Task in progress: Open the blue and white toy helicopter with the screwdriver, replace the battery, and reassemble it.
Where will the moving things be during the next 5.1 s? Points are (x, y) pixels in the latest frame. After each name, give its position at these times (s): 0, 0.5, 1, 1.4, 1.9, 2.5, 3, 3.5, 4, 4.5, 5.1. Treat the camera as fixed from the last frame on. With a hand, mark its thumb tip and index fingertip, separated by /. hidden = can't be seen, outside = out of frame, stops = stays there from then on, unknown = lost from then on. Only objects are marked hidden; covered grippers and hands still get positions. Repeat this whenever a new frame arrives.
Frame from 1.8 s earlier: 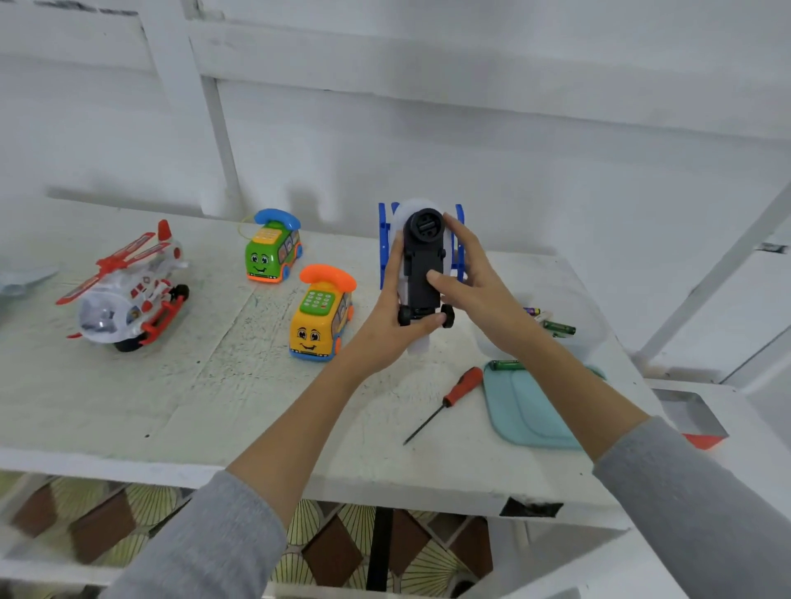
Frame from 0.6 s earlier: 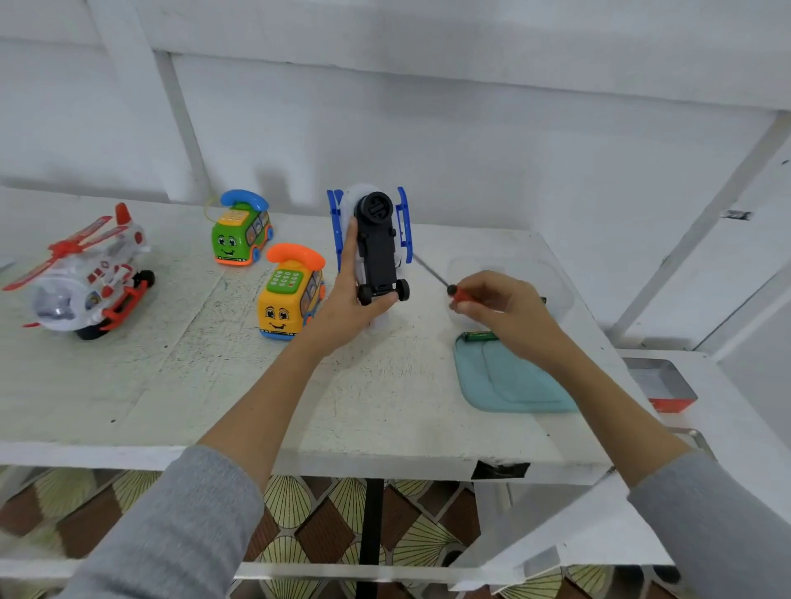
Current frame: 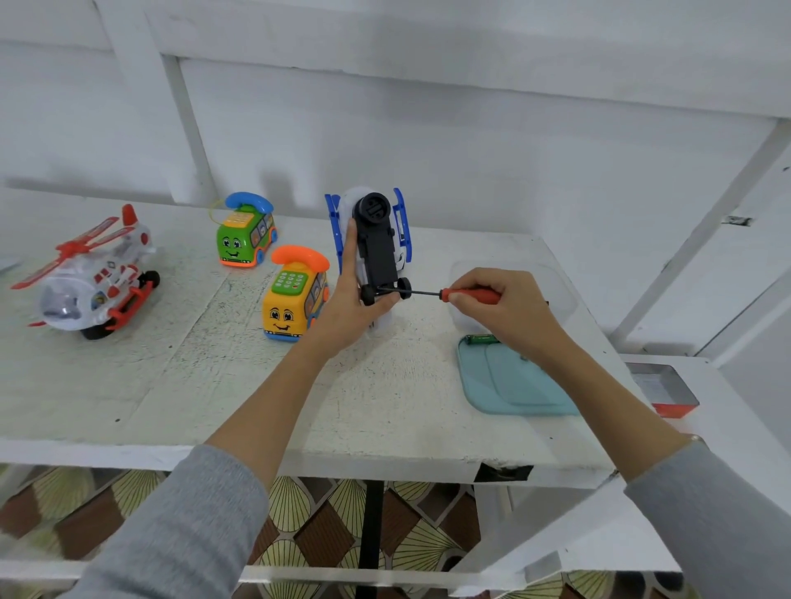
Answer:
red-handled screwdriver: (445, 295) (438, 282) (428, 266) (431, 268) (433, 270) (436, 278) (438, 278) (437, 275) (442, 288) (448, 292) (443, 306)
right hand: (454, 295)/(447, 297) (443, 275)/(445, 284) (425, 265)/(420, 249) (430, 266)/(420, 245) (423, 260)/(421, 230) (436, 259)/(434, 248) (437, 266)/(436, 248) (439, 278)/(430, 253) (442, 287)/(424, 277) (449, 286)/(436, 286) (446, 306)/(438, 304)

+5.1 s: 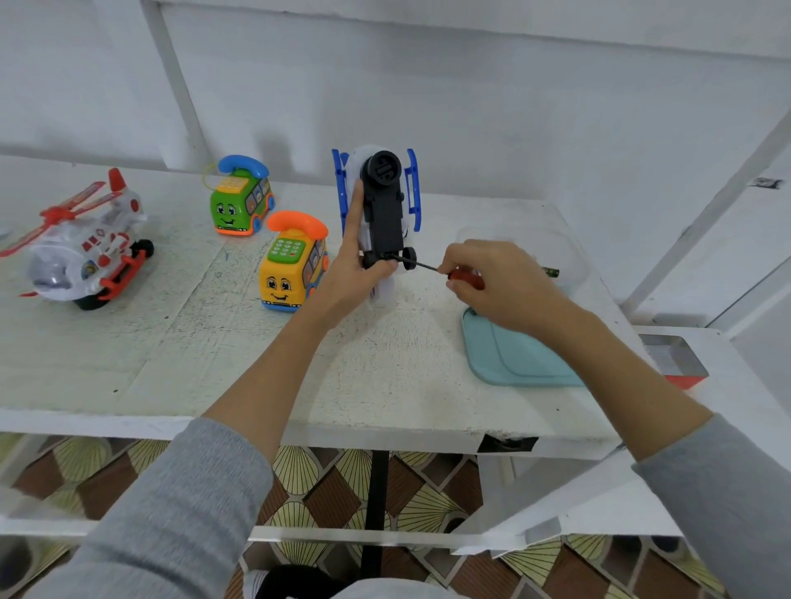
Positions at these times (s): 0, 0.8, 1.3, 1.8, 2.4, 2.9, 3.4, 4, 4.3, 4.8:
red-handled screwdriver: (447, 273) (438, 287) (450, 274) (447, 270) (438, 239) (433, 228) (431, 230) (434, 230) stops
right hand: (451, 274)/(442, 271) (441, 297)/(439, 298) (454, 276)/(444, 271) (448, 266)/(435, 265) (466, 188)/(462, 212) (436, 230)/(438, 206) (433, 222)/(442, 209) (446, 231)/(440, 217) (434, 217)/(445, 212) (432, 213)/(449, 221)

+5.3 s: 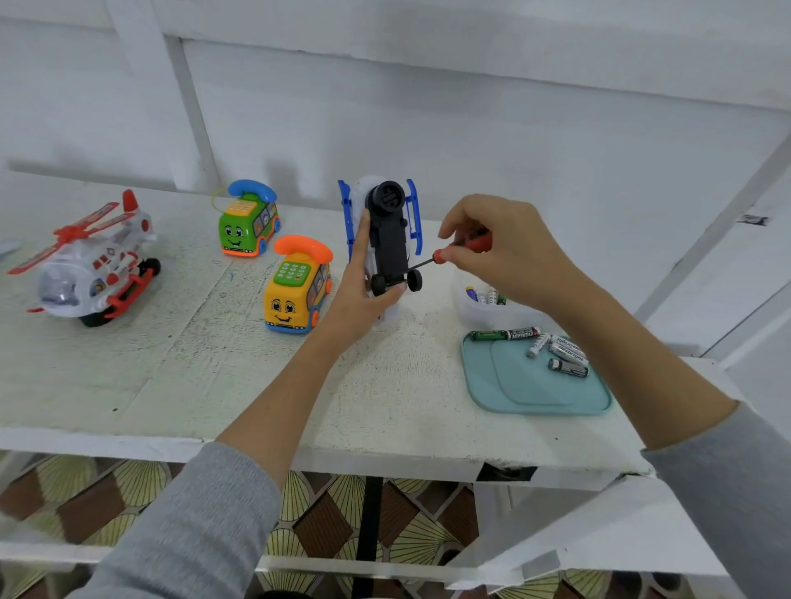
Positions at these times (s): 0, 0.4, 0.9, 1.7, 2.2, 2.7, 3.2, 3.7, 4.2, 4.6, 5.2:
red-handled screwdriver: (440, 257) (440, 263) (440, 262) (446, 275) (452, 279) (451, 296) (443, 307) (442, 311) (451, 311) (451, 311) (457, 289)
right hand: (440, 247)/(442, 235) (439, 256)/(439, 242) (439, 255)/(443, 243) (440, 261)/(439, 267) (451, 272)/(445, 278) (452, 295)/(448, 293) (444, 313)/(444, 316) (439, 315)/(439, 314) (453, 312)/(446, 309) (450, 310)/(445, 308) (461, 283)/(453, 293)

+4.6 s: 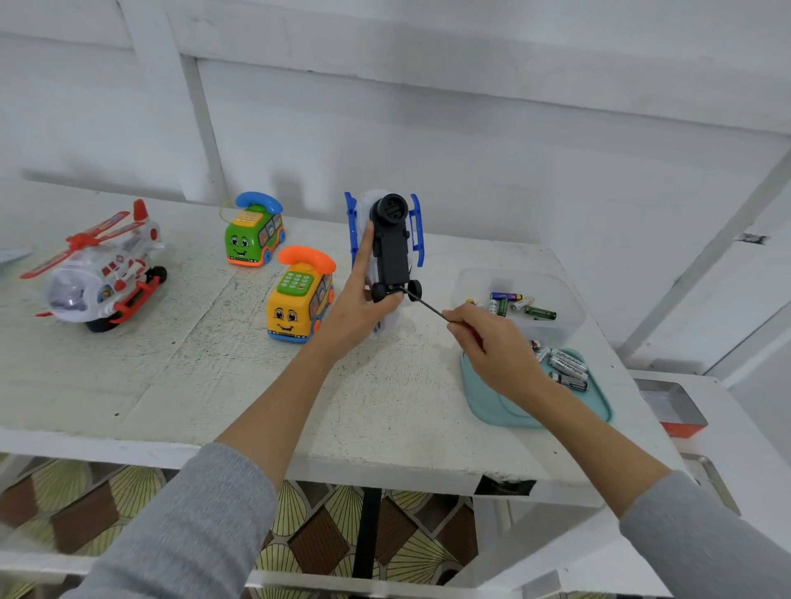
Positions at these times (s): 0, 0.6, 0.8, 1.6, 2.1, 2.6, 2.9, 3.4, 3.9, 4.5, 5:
blue and white toy helicopter: (388, 247) (397, 251) (395, 250) (388, 247) (390, 245) (389, 245) (387, 243) (403, 229) (444, 202) (519, 191) (527, 198)
red-handled screwdriver: (451, 322) (458, 301) (455, 303) (455, 315) (465, 275) (462, 242) (466, 252) (456, 234) (499, 260) (572, 249) (577, 255)
white AA battery: hidden hidden hidden hidden (397, 256) (396, 255) (394, 253) (409, 244) (449, 214) (530, 202) (536, 209)
white AA battery: hidden hidden hidden hidden (391, 257) (390, 256) (388, 254) (403, 243) (444, 212) (525, 200) (534, 207)
white AA battery: hidden hidden hidden hidden (384, 259) (385, 256) (383, 254) (398, 243) (439, 212) (515, 201) hidden
left hand: (401, 295)/(374, 225) (404, 298)/(383, 226) (403, 296)/(380, 225) (409, 298)/(374, 221) (405, 283)/(375, 222) (408, 278)/(381, 220) (404, 274)/(380, 219) (414, 266)/(400, 207) (449, 239)/(451, 172) (519, 225)/(530, 162) (528, 229)/(536, 169)
right hand: (450, 321)/(445, 319) (461, 295)/(453, 304) (458, 297)/(451, 306) (460, 316)/(450, 312) (479, 280)/(466, 274) (471, 245)/(462, 243) (476, 252)/(464, 251) (461, 229)/(453, 233) (508, 257)/(499, 256) (580, 243)/(568, 243) (585, 246)/(572, 249)

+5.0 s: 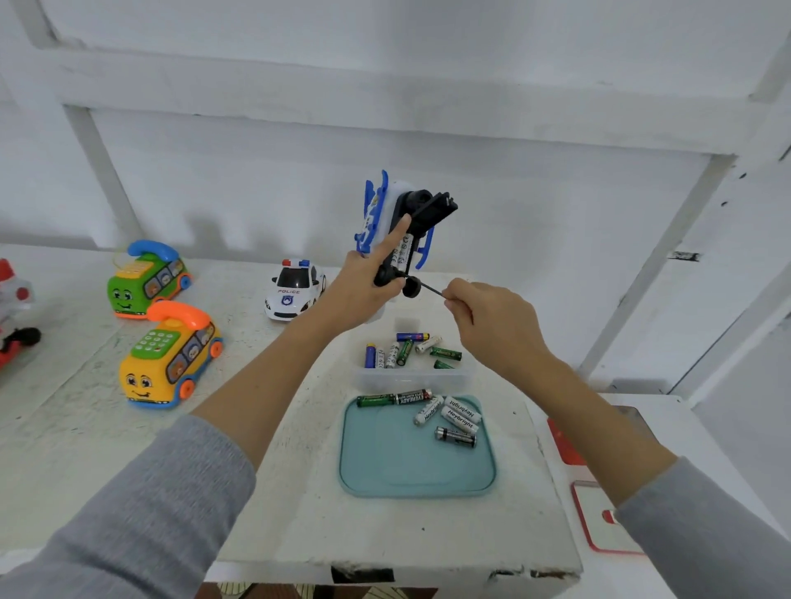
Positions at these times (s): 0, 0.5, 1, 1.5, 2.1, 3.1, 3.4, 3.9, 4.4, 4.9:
blue and white toy helicopter: (398, 240) (399, 239) (402, 246) (405, 253) (406, 259) (408, 247) (409, 251) (413, 253) (405, 224) (400, 223)
red-handled screwdriver: (450, 299) (451, 303) (468, 258) (468, 263) (479, 273) (470, 260) (485, 269) (483, 289) (441, 275) (440, 283)
white AA battery: (405, 252) (406, 252) (406, 262) (407, 271) (411, 294) (407, 354) stops
white AA battery: (400, 251) (401, 251) (400, 259) (400, 268) (400, 272) (405, 256) (414, 259) (455, 351) stops
left hand: (404, 272)/(402, 210) (398, 270)/(404, 210) (396, 275)/(416, 221) (396, 281)/(420, 230) (393, 285)/(423, 238) (398, 271)/(426, 218) (398, 276)/(430, 230) (401, 275)/(430, 229) (399, 257)/(405, 197) (398, 256)/(401, 196)
right hand: (453, 290)/(447, 292) (455, 299)/(448, 302) (467, 252)/(476, 250) (474, 257)/(480, 263) (483, 270)/(491, 277) (473, 258)/(481, 267) (489, 268)/(495, 276) (484, 287)/(492, 293) (436, 266)/(447, 272) (438, 282)/(449, 290)

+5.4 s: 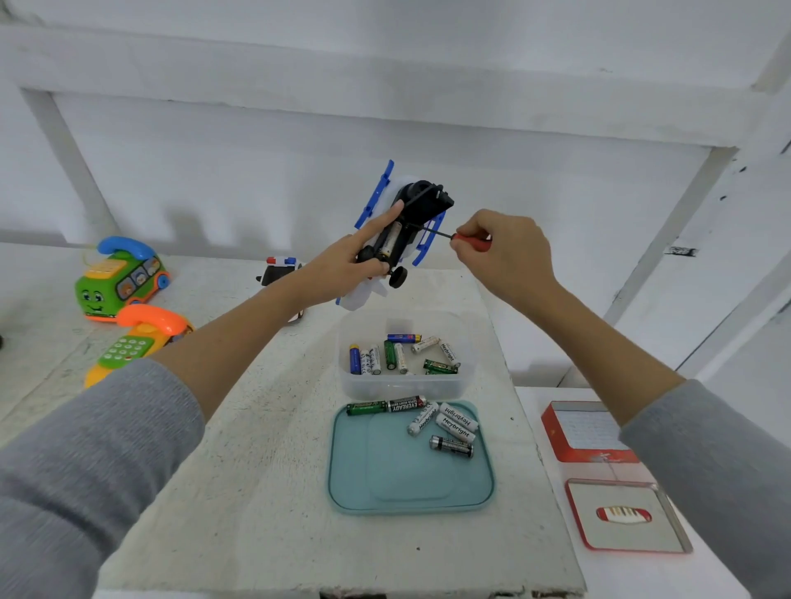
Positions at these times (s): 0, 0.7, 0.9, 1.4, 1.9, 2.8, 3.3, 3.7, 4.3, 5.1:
blue and white toy helicopter: (397, 231) (403, 246) (407, 258) (413, 266) (317, 243) (211, 309) (218, 312) (213, 312) (215, 314) (220, 308)
red-handled screwdriver: (454, 237) (470, 252) (480, 267) (494, 316) (393, 346) (255, 466) stops
white AA battery: (391, 241) (400, 258) (407, 270) (429, 352) stops
green AA battery: (366, 408) (366, 408) (366, 408) (366, 408) (366, 408) (366, 408) (365, 411) (381, 426) (282, 334) hidden
left hand: (384, 260)/(404, 199) (392, 275)/(420, 221) (396, 284)/(427, 235) (400, 289)/(438, 250) (315, 283)/(305, 218) (218, 353)/(186, 288) (224, 351)/(198, 289) (222, 352)/(198, 289) (226, 358)/(197, 292) (236, 358)/(208, 291)
right hand: (460, 232)/(459, 232) (473, 252)/(475, 260) (482, 268)/(485, 276) (494, 315)/(496, 321) (404, 353)/(398, 347) (268, 469)/(259, 453) (367, 427)/(351, 403) (379, 437)/(367, 417) (290, 332)/(273, 320) (228, 322)/(221, 308)

